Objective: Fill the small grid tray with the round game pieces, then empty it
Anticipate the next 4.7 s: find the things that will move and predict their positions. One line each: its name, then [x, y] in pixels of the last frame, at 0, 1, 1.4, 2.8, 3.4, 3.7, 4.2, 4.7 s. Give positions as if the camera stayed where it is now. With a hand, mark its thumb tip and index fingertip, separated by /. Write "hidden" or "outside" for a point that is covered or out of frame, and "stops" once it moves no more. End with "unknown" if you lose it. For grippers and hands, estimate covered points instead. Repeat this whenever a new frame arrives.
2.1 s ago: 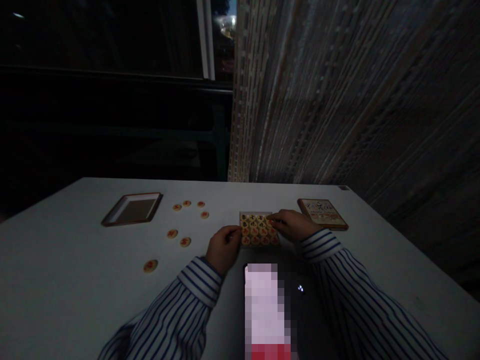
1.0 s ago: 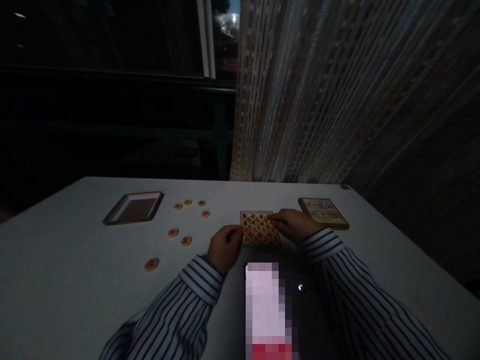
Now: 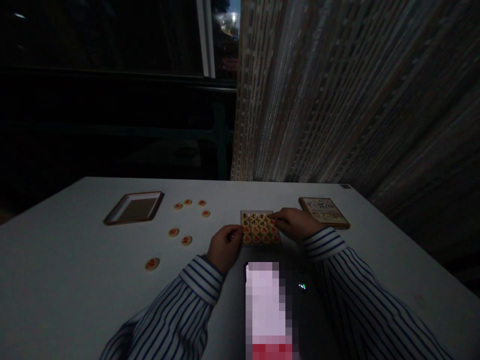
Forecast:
left hand: [242, 231]/[244, 230] [242, 231]/[244, 229] [242, 231]/[244, 229] [245, 234]/[247, 229] [242, 232]/[244, 228] [240, 230]/[244, 226] [236, 227]/[240, 224] [222, 201]/[226, 198]
right hand: [275, 222]/[269, 217] [277, 221]/[269, 217] [279, 216]/[273, 209] [277, 220]/[270, 208] [279, 215]/[272, 201] [277, 211]/[270, 198] [268, 206]/[262, 192] [249, 191]/[244, 177]

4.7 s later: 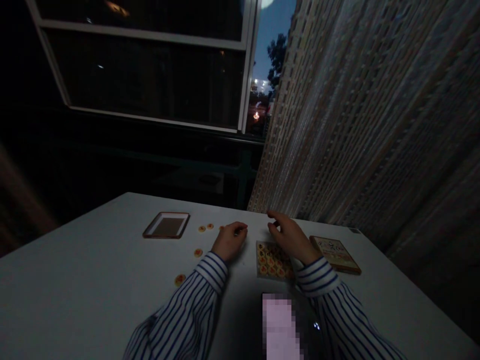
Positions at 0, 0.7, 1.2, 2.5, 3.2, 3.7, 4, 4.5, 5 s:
round wooden game piece with red character: [221, 228] hidden hidden hidden [228, 218] [233, 215] [236, 217] [246, 221] [259, 224]
left hand: [246, 229]/[248, 227] [224, 226]/[226, 217] [225, 227]/[228, 224] [226, 226]/[227, 222] [230, 218]/[232, 210] [234, 216]/[237, 208] [239, 216]/[243, 206] [249, 221]/[253, 210] [264, 226]/[266, 218]
right hand: [271, 224]/[266, 212] [252, 219]/[249, 215] [246, 226]/[241, 221] [246, 227]/[242, 222] [249, 224]/[245, 219] [261, 227]/[256, 221] [268, 230]/[263, 223] [277, 230]/[271, 223] [287, 226]/[280, 219]

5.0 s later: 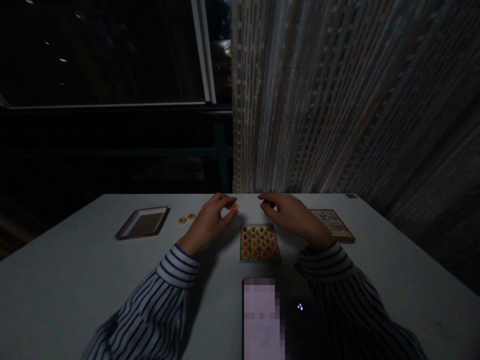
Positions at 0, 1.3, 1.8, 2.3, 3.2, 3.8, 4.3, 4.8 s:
round wooden game piece with red character: [235, 207] [249, 216] [250, 216] [252, 217] [254, 216] [257, 219] [264, 227] [264, 229]
left hand: [237, 209]/[239, 199] [253, 219]/[253, 212] [253, 217]/[253, 214] [252, 215]/[254, 215] [253, 213]/[256, 214] [251, 215]/[253, 213] [243, 213]/[243, 210] [240, 220]/[238, 218]
right hand: [264, 205]/[258, 197] [265, 214]/[261, 207] [263, 217]/[258, 210] [260, 218]/[254, 214] [254, 220]/[254, 213] [258, 222]/[258, 218] [265, 230]/[264, 228] [266, 234]/[265, 233]

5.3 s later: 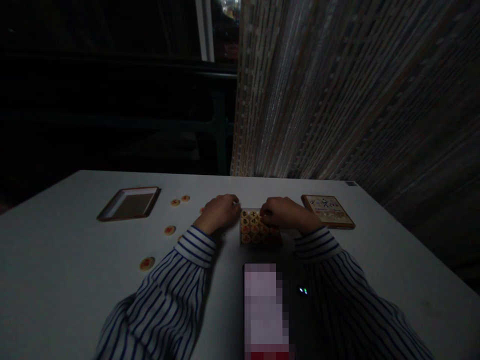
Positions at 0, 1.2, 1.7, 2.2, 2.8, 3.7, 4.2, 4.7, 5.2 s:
left hand: [240, 205]/[238, 203] [240, 206]/[238, 203] [241, 207]/[238, 204] [240, 207]/[238, 203] [241, 206]/[238, 204] [240, 207]/[237, 204] [241, 208]/[238, 204] [241, 204]/[238, 200] [243, 198]/[242, 192]
right hand: [266, 218]/[262, 216] [265, 220]/[263, 219] [265, 220]/[263, 220] [268, 217]/[264, 217] [270, 220]/[264, 219] [271, 221]/[264, 218] [271, 222]/[264, 219] [274, 208]/[272, 208] [278, 210]/[275, 205]

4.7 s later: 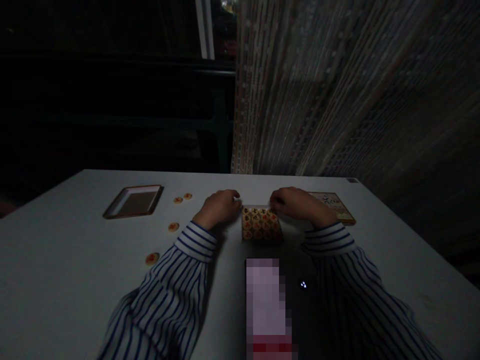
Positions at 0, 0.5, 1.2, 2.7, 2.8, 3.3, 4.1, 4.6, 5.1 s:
round wooden game piece with red character: [152, 258] [152, 258] [152, 258] hidden hidden [152, 259] [153, 257] [152, 255] [161, 240]
left hand: [242, 201]/[239, 197] [244, 195]/[243, 189] [244, 214]/[245, 205] [180, 246]/[184, 240] [169, 245]/[172, 237] [162, 256]/[156, 241] [159, 259]/[159, 249] [161, 257]/[161, 244] [168, 242]/[170, 228]
right hand: [275, 204]/[273, 205] [279, 207]/[276, 202] [288, 217]/[283, 216] [243, 225]/[242, 226] [233, 229]/[232, 229] [194, 243]/[196, 243] [193, 253]/[194, 254] [193, 255]/[195, 256] [196, 248]/[196, 249]

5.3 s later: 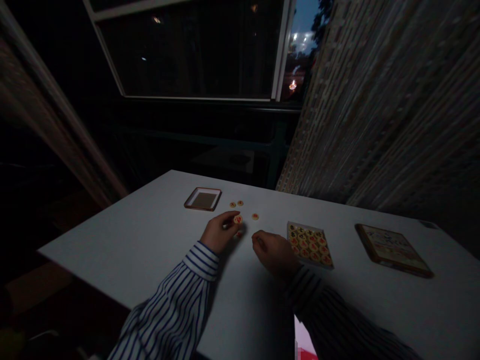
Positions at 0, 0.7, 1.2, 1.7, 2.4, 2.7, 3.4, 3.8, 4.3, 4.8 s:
round wooden game piece with red character: [238, 220] [257, 231] [258, 231] [261, 233] [258, 231] stops
left hand: [242, 223]/[240, 214] [260, 235]/[258, 224] [262, 236]/[259, 226] [259, 230]/[260, 228] [257, 228]/[257, 227] stops
right hand: [256, 240]/[253, 242] [265, 228]/[262, 228] [262, 231]/[260, 229] [265, 231]/[262, 230] [267, 227]/[264, 227] [268, 226]/[266, 226] [263, 230]/[261, 228] [264, 229]/[262, 228] [264, 230]/[261, 229] [261, 233]/[258, 226]

